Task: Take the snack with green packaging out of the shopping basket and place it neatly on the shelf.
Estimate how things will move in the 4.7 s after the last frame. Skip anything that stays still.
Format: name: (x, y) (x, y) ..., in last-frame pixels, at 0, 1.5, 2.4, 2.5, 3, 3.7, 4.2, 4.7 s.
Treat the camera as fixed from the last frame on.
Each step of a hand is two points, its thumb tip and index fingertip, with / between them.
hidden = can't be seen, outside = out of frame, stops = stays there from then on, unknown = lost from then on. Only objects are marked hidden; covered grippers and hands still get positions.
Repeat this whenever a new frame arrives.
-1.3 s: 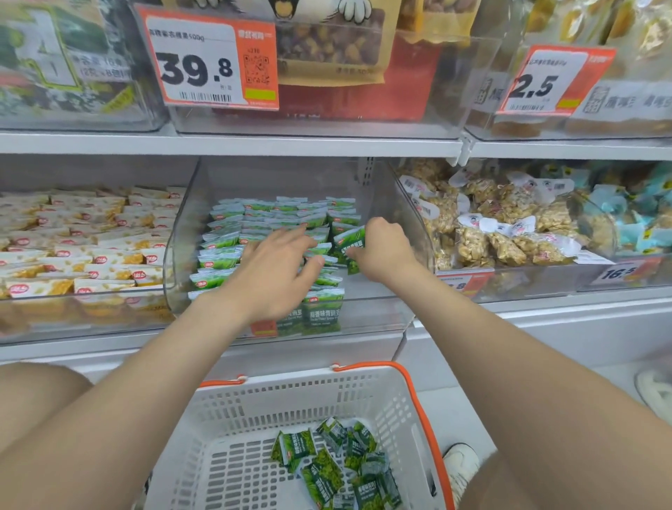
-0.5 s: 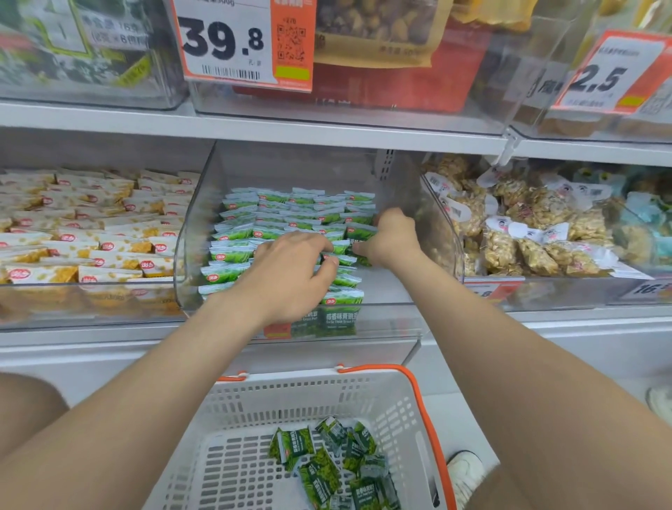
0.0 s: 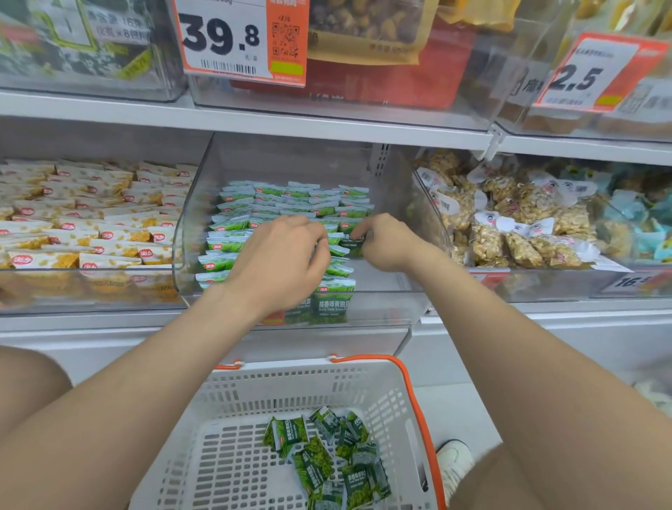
green snack packet: hidden (326, 446) (341, 352) (342, 342) (364, 228) (354, 239) (358, 247) (358, 247)
left hand: (323, 239)/(319, 250) (315, 463)/(326, 455) (338, 320)/(336, 334) (341, 305)/(334, 320) (308, 260)/(311, 253) (300, 264)/(308, 248) (328, 352)/(319, 355) (273, 437)/(278, 427)
right hand: (373, 248)/(356, 240) (379, 423)/(377, 430) (345, 360)/(355, 348) (336, 343)/(348, 335) (364, 230)/(377, 211) (358, 252)/(371, 252) (368, 312)/(358, 309) (369, 422)/(359, 429)

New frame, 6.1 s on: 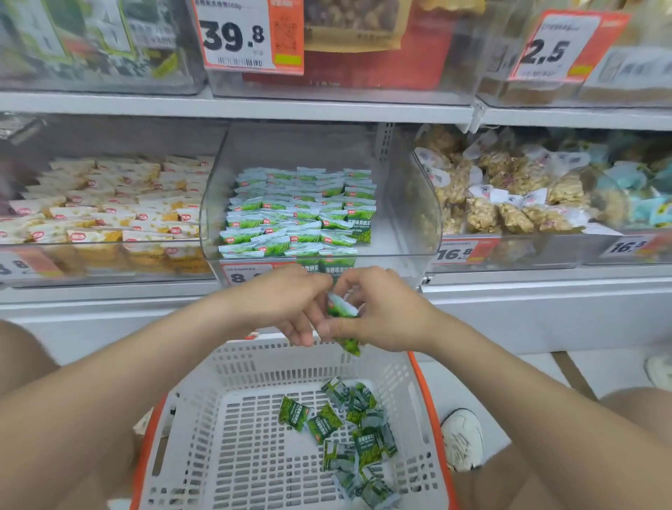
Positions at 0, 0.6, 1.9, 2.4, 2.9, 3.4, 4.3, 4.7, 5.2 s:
green snack packet: (343, 321) (357, 205) (362, 230) (362, 230) (362, 230) (362, 230) hidden hidden hidden
green snack packet: (293, 412) (293, 412) (293, 412) (293, 412) (298, 407) (333, 340) (376, 204) (364, 235) (362, 233)
left hand: (328, 284)/(328, 317) (330, 231)/(325, 217) (337, 344)/(318, 345) (288, 410)/(295, 404) (276, 426)/(286, 400) (339, 356)/(334, 352) (353, 254)/(336, 227) (339, 242)/(330, 250) (338, 244)/(330, 247)
right hand: (317, 336)/(338, 307) (362, 208)/(366, 196) (356, 303)/(354, 303) (361, 380)/(347, 384) (357, 376)/(345, 378) (348, 341)/(349, 333) (371, 210)/(378, 195) (361, 243)/(370, 226) (356, 239)/(376, 228)

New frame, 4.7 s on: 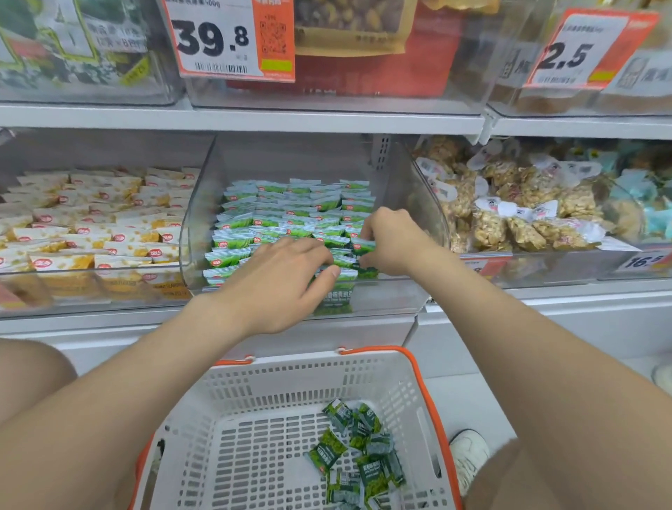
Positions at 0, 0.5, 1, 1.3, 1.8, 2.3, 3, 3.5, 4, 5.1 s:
green snack packet: (326, 450) (326, 450) (326, 450) (326, 450) (329, 441) (333, 430) (352, 328) (381, 229) (365, 256) (371, 261)
left hand: (337, 266)/(327, 272) (337, 268)/(327, 269) (354, 368)/(332, 371) (332, 421)/(321, 428) (309, 466)/(341, 439) (342, 444)/(332, 433) (364, 359)/(350, 320) (333, 271)/(323, 249) (327, 273)/(314, 260) (345, 378)/(326, 381)
right hand: (361, 262)/(370, 243) (355, 258)/(377, 245) (378, 337)/(373, 335) (383, 423)/(377, 424) (385, 426)/(379, 426) (375, 401)/(366, 396) (376, 327)/(394, 327) (392, 231)/(390, 223) (376, 252)/(376, 247) (371, 319)/(374, 321)

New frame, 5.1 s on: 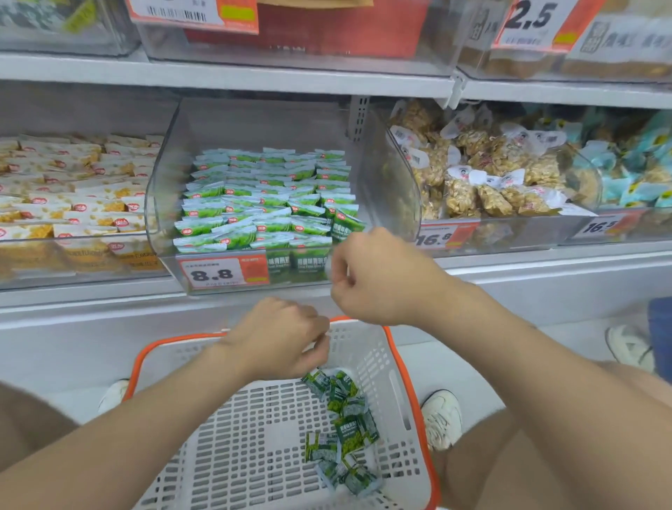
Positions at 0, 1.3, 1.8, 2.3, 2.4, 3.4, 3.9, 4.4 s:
green snack packet: (320, 446) (320, 405) (320, 348) (317, 261) (325, 231) (342, 239) stops
left hand: (321, 341)/(303, 344) (313, 429)/(318, 401) (306, 367)/(314, 349) (317, 286)/(318, 292) (322, 254)/(314, 252) (287, 227)/(288, 238) stops
right hand: (344, 280)/(347, 283) (354, 380)/(340, 377) (325, 336)/(314, 319) (313, 261)/(317, 242) (321, 223)/(326, 212) (346, 239)/(348, 222) (348, 237)/(347, 224) (333, 237)/(361, 207)

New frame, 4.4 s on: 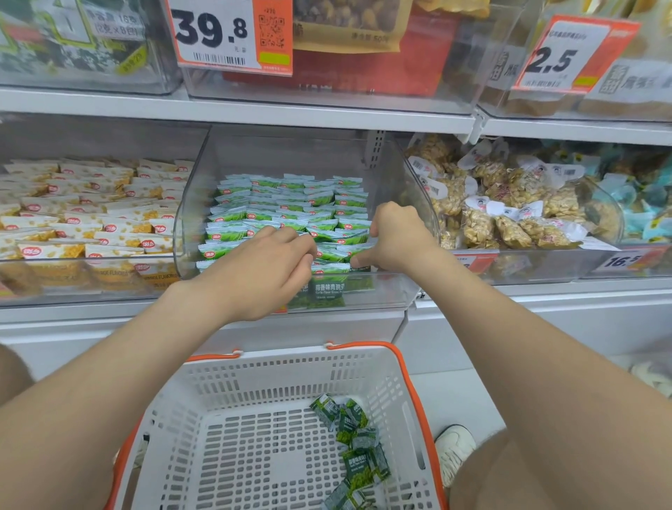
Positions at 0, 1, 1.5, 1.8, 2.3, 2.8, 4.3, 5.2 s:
green snack packet: outside outside outside (368, 473) (338, 376) (344, 328) (364, 285) (364, 285)
left hand: (310, 257)/(310, 261) (328, 500)/(318, 508) outside (351, 471)/(359, 462) (340, 393)/(351, 374) (325, 316)/(329, 305) (337, 339)/(329, 343) (318, 415)/(338, 392)
right hand: (351, 264)/(379, 235) (401, 458)/(390, 459) (398, 445)/(391, 448) unknown

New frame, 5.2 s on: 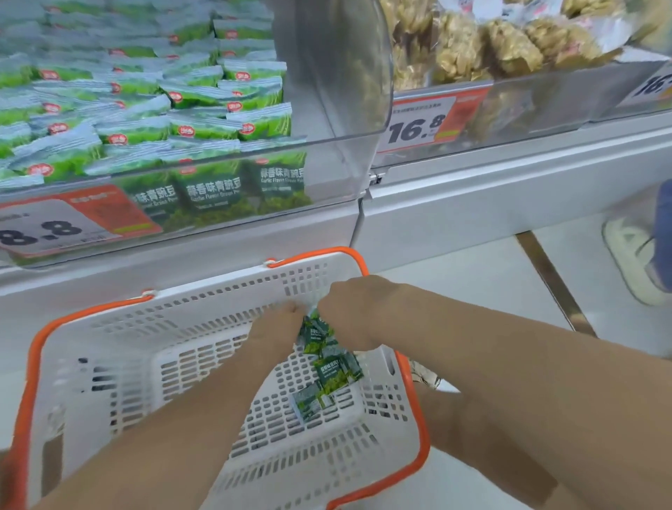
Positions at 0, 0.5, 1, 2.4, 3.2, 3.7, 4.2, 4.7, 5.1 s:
green snack packet: (287, 333) (287, 336) (273, 303) hidden hidden (283, 5) stops
green snack packet: hidden hidden (314, 330) (314, 330) (314, 330) (314, 330) (314, 330) (314, 330) (297, 326)
left hand: (280, 334)/(299, 305) (289, 341)/(288, 321) (263, 288)/(285, 282) (168, 85)/(153, 38) (172, 103)/(161, 52) (104, 40)/(111, 53) (240, 333)/(242, 330) (231, 340)/(228, 352) (206, 322)/(224, 317)
right hand: (347, 324)/(340, 324) (314, 328)/(302, 320) (300, 333)/(291, 294) outside outside (233, 29)/(236, 66) (342, 323)/(332, 317) (351, 361)/(339, 355) (284, 336)/(288, 329)

